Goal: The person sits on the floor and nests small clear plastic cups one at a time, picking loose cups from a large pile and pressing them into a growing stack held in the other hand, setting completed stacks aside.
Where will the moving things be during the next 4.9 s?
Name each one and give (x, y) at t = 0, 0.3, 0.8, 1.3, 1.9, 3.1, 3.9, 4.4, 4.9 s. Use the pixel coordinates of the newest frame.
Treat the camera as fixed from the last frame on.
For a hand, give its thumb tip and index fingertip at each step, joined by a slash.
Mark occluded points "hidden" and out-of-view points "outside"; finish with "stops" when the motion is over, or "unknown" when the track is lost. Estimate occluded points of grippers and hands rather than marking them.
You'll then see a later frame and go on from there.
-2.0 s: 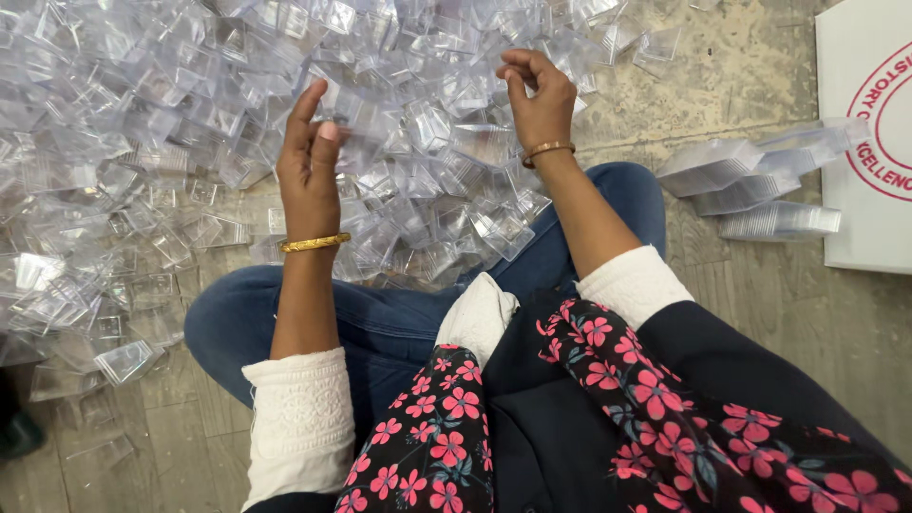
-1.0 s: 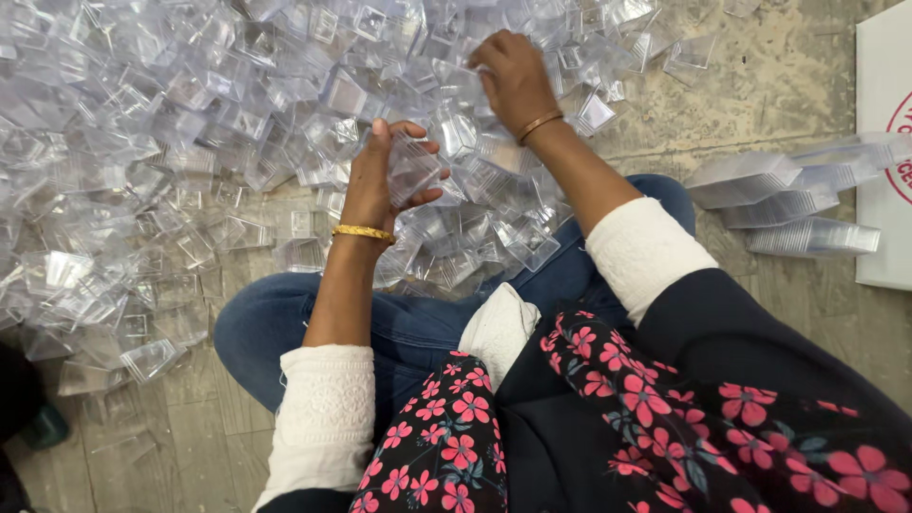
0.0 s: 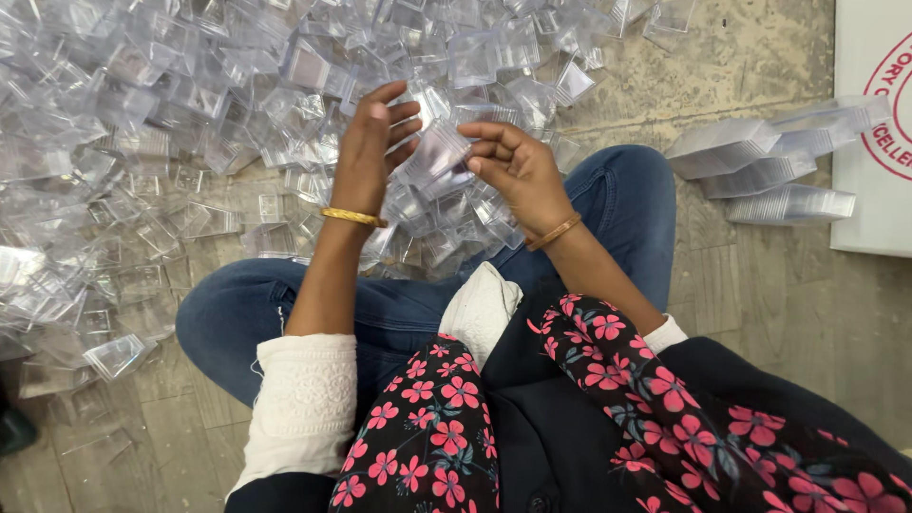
stack of clear plastic cups: (435, 160) (434, 175) (397, 173) (404, 168) (412, 179) (446, 190) (443, 180) (443, 187) (432, 185)
clear plastic cup: (532, 103) (532, 103) (534, 105) (482, 124) (521, 120) (481, 166) (511, 167) (480, 168) (552, 151)
left hand: (380, 104)/(401, 86) (416, 129)/(451, 142) (394, 123)/(393, 134) (411, 126)/(401, 136) (437, 145)/(417, 142) (460, 170)/(471, 137) (450, 164)/(463, 129) (451, 170)/(465, 138) (436, 160)/(448, 126)
right hand: (470, 166)/(464, 130) (469, 185)/(460, 151) (558, 105)/(547, 86) (499, 137)/(509, 123) (545, 127)/(553, 96) (512, 168)/(508, 156) (528, 163)/(531, 143) (511, 176)/(509, 131) (566, 165)/(576, 116)

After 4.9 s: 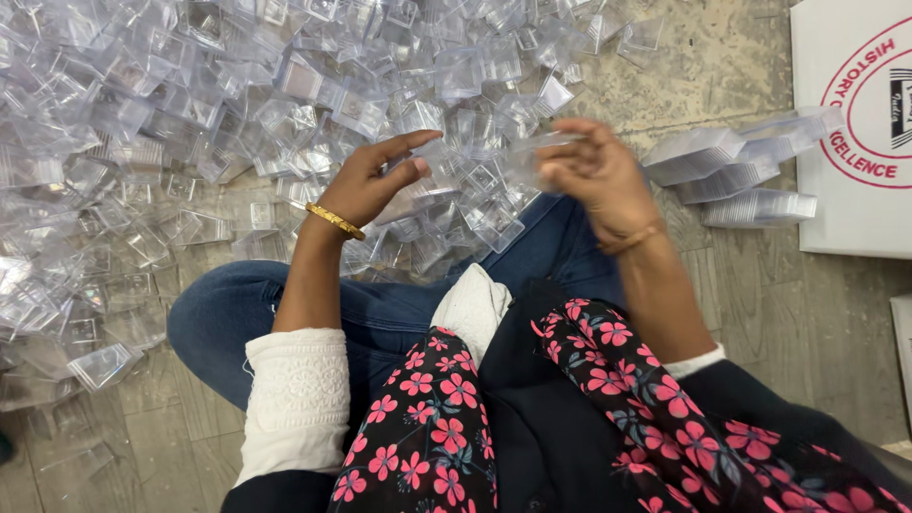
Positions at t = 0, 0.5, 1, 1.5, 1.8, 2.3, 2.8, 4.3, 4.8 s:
stack of clear plastic cups: (420, 192) (427, 187) (428, 192) (426, 195) (426, 188) (441, 203) (343, 189) (388, 201) (395, 209)
clear plastic cup: hidden hidden (512, 124) (471, 154) hidden hidden hidden hidden hidden
clear plastic cup: hidden hidden hidden (513, 116) (514, 125) (462, 184) hidden hidden hidden
left hand: (424, 168)/(435, 136) (427, 170)/(438, 139) (433, 176)/(442, 149) (428, 166)/(455, 136) (427, 169)/(446, 149) (439, 186)/(465, 169) (317, 146)/(330, 142) (386, 151)/(395, 147) (392, 166)/(398, 151)
right hand: (549, 172)/(558, 126) (649, 277)/(658, 266) (565, 153)/(568, 131) (514, 162)/(509, 160) (507, 151)/(512, 139) (467, 173)/(467, 161) (500, 141)/(492, 119) (481, 168)/(476, 143) (437, 137)/(435, 121)

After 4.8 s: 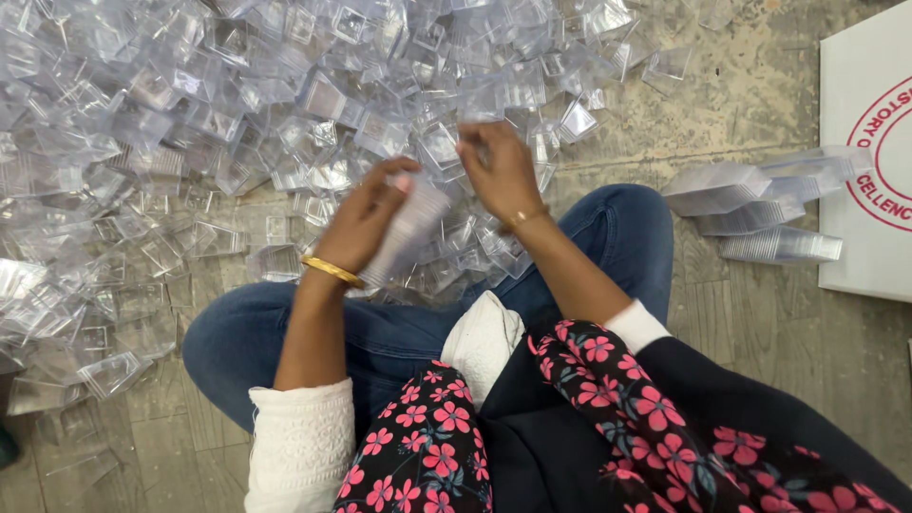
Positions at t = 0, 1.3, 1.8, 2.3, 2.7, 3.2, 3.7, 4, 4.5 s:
stack of clear plastic cups: (409, 228) (412, 222) (399, 221) (411, 209) (398, 207) (403, 235) (428, 247) (383, 184) (414, 173)
short stack of clear cups: hidden hidden hidden hidden (449, 202) (484, 163) (466, 217) hidden hidden
left hand: (408, 185)/(415, 169) (419, 166)/(426, 143) (400, 166)/(377, 159) (397, 144)/(420, 150) (373, 138)/(399, 147) (403, 172)/(433, 149) (432, 203)/(465, 183) (355, 122)/(371, 105) (338, 139)/(359, 109)
right hand: (453, 154)/(453, 138) (446, 110)/(428, 82) (469, 128)/(472, 120) (456, 214)/(465, 209) (456, 223)/(453, 216) (523, 184)/(510, 173) (503, 244)/(472, 228) (467, 189)/(460, 131) (430, 241)/(458, 168)

